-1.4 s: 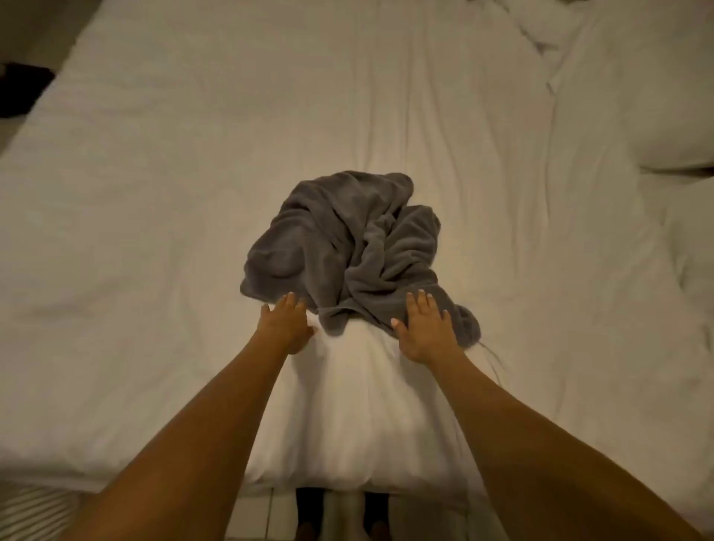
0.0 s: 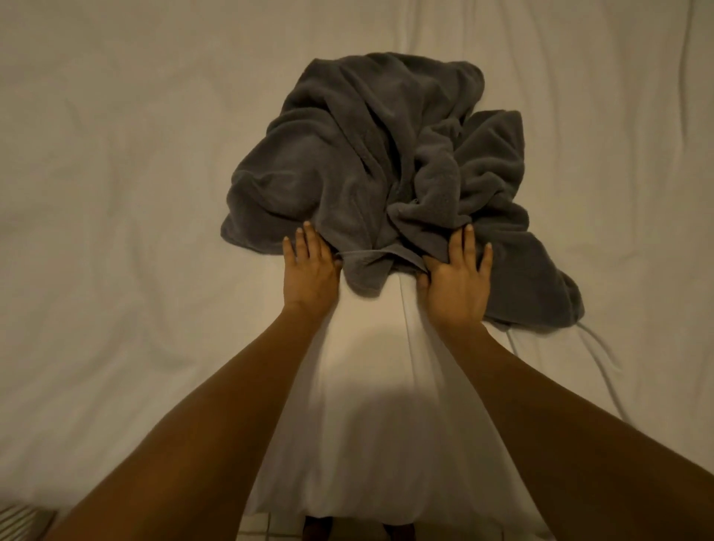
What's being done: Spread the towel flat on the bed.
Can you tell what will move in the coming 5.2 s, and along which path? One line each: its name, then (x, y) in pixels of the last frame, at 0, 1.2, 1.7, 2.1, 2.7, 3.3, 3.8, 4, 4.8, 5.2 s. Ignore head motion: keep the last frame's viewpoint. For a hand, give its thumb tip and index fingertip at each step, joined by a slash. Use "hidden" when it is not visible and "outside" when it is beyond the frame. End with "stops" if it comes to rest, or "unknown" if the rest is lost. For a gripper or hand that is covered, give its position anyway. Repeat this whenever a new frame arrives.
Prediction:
gray towel: (390, 184) (396, 228) (396, 221) (416, 201) (465, 134) (471, 148) (467, 177) (485, 216) hidden hidden
left hand: (338, 258)/(321, 225) (297, 360)/(300, 317) (297, 308)/(291, 254) (255, 258)/(242, 201) (79, 96)/outside outside (243, 192)/(215, 61) (296, 265)/(301, 158) unknown
right hand: (422, 270)/(428, 252) (449, 406)/(450, 353) (475, 372)/(468, 327) (559, 356)/(574, 307) outside outside (713, 301)/outside (662, 335)/(658, 267) unknown

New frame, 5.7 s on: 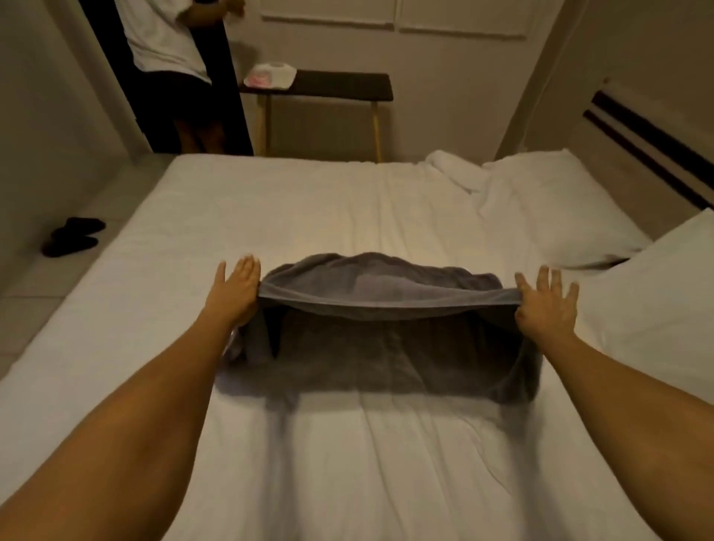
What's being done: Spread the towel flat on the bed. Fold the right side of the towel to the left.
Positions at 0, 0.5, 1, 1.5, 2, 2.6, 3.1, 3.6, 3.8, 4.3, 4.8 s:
gray towel: (385, 292) (380, 328) (375, 350) (371, 353) (374, 381) (365, 381) (365, 381) (365, 381) (365, 381) (365, 381) (397, 337)
left hand: (249, 290)/(254, 257) (248, 370)/(252, 341) (260, 430)/(266, 399) (239, 474)/(251, 446) outside/(218, 508) (314, 513)/(303, 480) (375, 474)/(367, 442) (427, 435)/(416, 408) (457, 414)/(446, 389) (510, 354)/(516, 334) (506, 351)/(519, 340)
right hand: (520, 307)/(523, 272) (484, 400)/(478, 362) (446, 462)/(444, 428) (469, 492)/(464, 455) outside/(474, 505) (426, 520)/(430, 487) (424, 489)/(433, 466) (467, 456)/(472, 438) (495, 433)/(505, 419) (518, 414)/(534, 408) (518, 426)/(526, 415)

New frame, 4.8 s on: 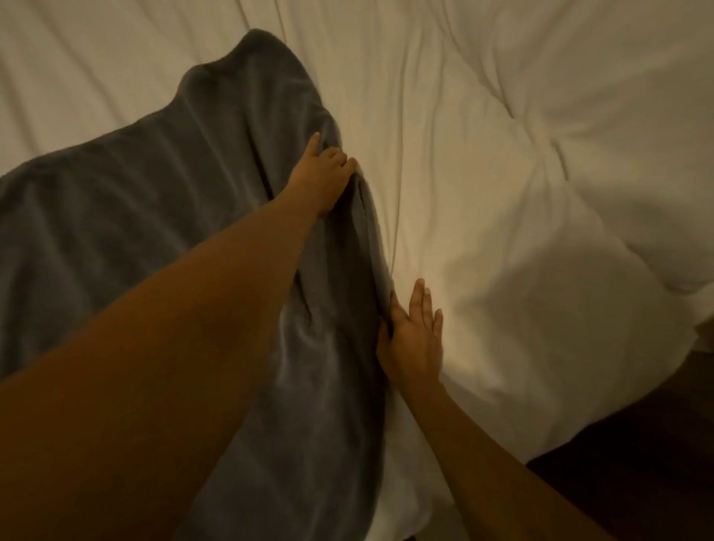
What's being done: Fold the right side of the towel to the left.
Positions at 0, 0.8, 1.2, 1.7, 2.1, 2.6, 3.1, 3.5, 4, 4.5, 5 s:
gray towel: (167, 251) (146, 387) (136, 383) (130, 381) (133, 385) (126, 389) (144, 375) (226, 338) (302, 317) (259, 266) (259, 266)
left hand: (331, 191)/(350, 155) (171, 268)/(192, 224) (209, 271)/(231, 227) (206, 275)/(242, 241) (185, 238)/(204, 213) (160, 190)/(172, 170) (238, 97)/(242, 70) (334, 85)/(336, 63) (393, 113)/(397, 81) (410, 132)/(399, 90) (296, 87)/(282, 55)
right hand: (382, 315)/(394, 284) (256, 409)/(282, 384) (253, 373)/(272, 354) (244, 379)/(251, 378) (233, 407)/(256, 404) (279, 401)/(304, 405) (437, 349)/(447, 380) (539, 326)/(553, 329) (547, 308)/(537, 325) (482, 292)/(502, 279) (412, 154)/(424, 126)

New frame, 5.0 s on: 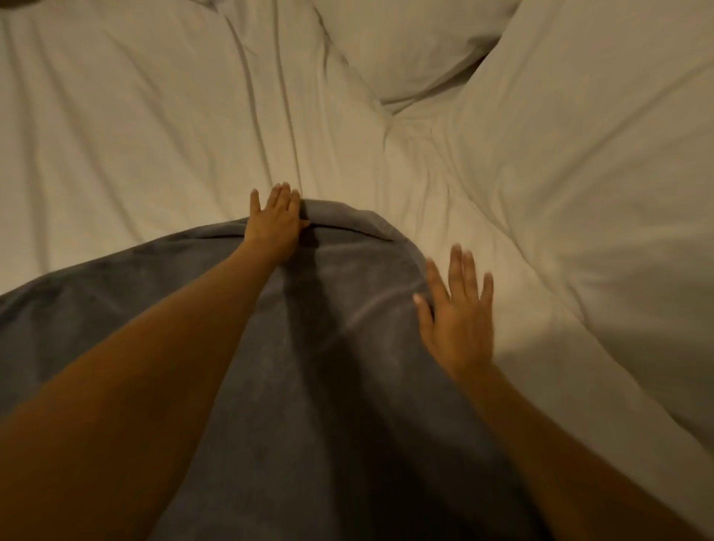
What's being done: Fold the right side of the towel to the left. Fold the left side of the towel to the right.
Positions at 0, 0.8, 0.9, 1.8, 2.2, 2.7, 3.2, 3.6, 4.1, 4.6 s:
gray towel: (240, 413) (244, 420) (239, 439) (171, 485) stops
left hand: (304, 217)/(294, 187) (280, 152)/(272, 147) (299, 175)/(279, 153) (283, 359)/(255, 322) outside/(176, 483) outside outside outside outside outside
right hand: (419, 293)/(431, 262) (387, 167)/(395, 170) (392, 180)/(399, 177) (351, 356)/(363, 317) (338, 496)/(350, 438) outside outside outside outside outside

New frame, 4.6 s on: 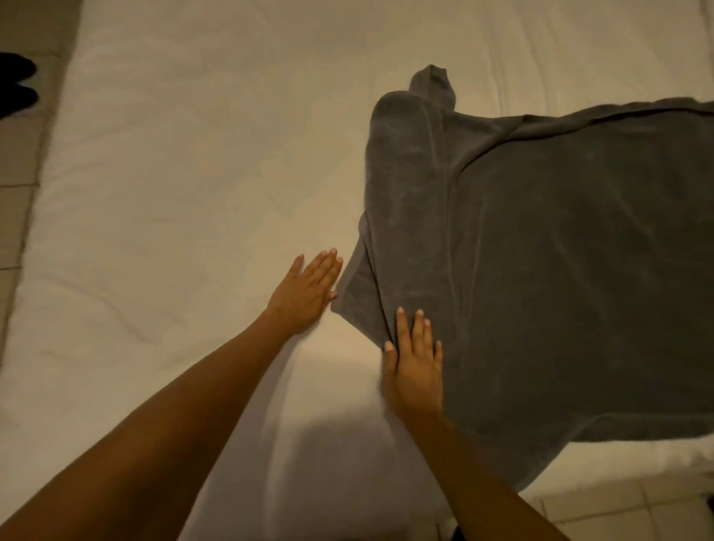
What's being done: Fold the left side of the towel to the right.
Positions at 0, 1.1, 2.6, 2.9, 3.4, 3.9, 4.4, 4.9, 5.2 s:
gray towel: (552, 273) (539, 277) (578, 275) (583, 279) (543, 279) (517, 285) (495, 280) (528, 272) (527, 271)
left hand: (336, 288)/(340, 255) (344, 264)/(350, 222) (398, 243)/(422, 219) (399, 227)/(431, 184) (297, 176)/(314, 140) (194, 219)/(217, 183) (235, 230)/(237, 195) (266, 179)/(288, 143) (267, 162)/(276, 131)
right hand: (391, 341)/(404, 310) (332, 372)/(337, 357) (394, 276)/(386, 293) (421, 298)/(426, 283) (342, 295)/(346, 294) (286, 371)/(298, 329) (274, 360)/(297, 321) (350, 324)/(358, 323) (361, 320)/(371, 320)

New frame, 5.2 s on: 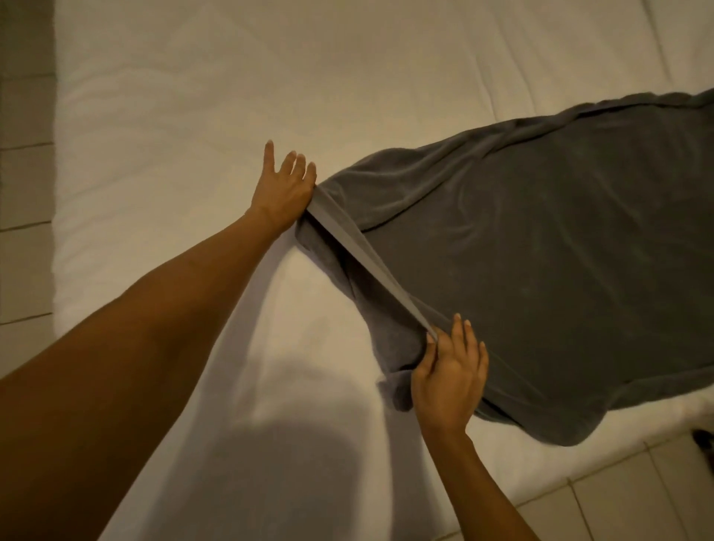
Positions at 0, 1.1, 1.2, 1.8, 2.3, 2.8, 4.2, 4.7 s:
gray towel: (535, 262) (450, 268) (445, 266) (437, 260) (485, 247) (534, 242) outside outside
left hand: (302, 193)/(307, 161) (188, 222)/(197, 190) (197, 220)/(205, 191) (214, 205)/(218, 175) (165, 152)/(166, 110) (206, 121)/(220, 94) outside outside
right hand: (435, 338)/(435, 335) (290, 418)/(292, 405) (296, 427)/(296, 401) (315, 412)/(338, 388) (351, 446)/(362, 391) (361, 404)/(378, 360) outside outside

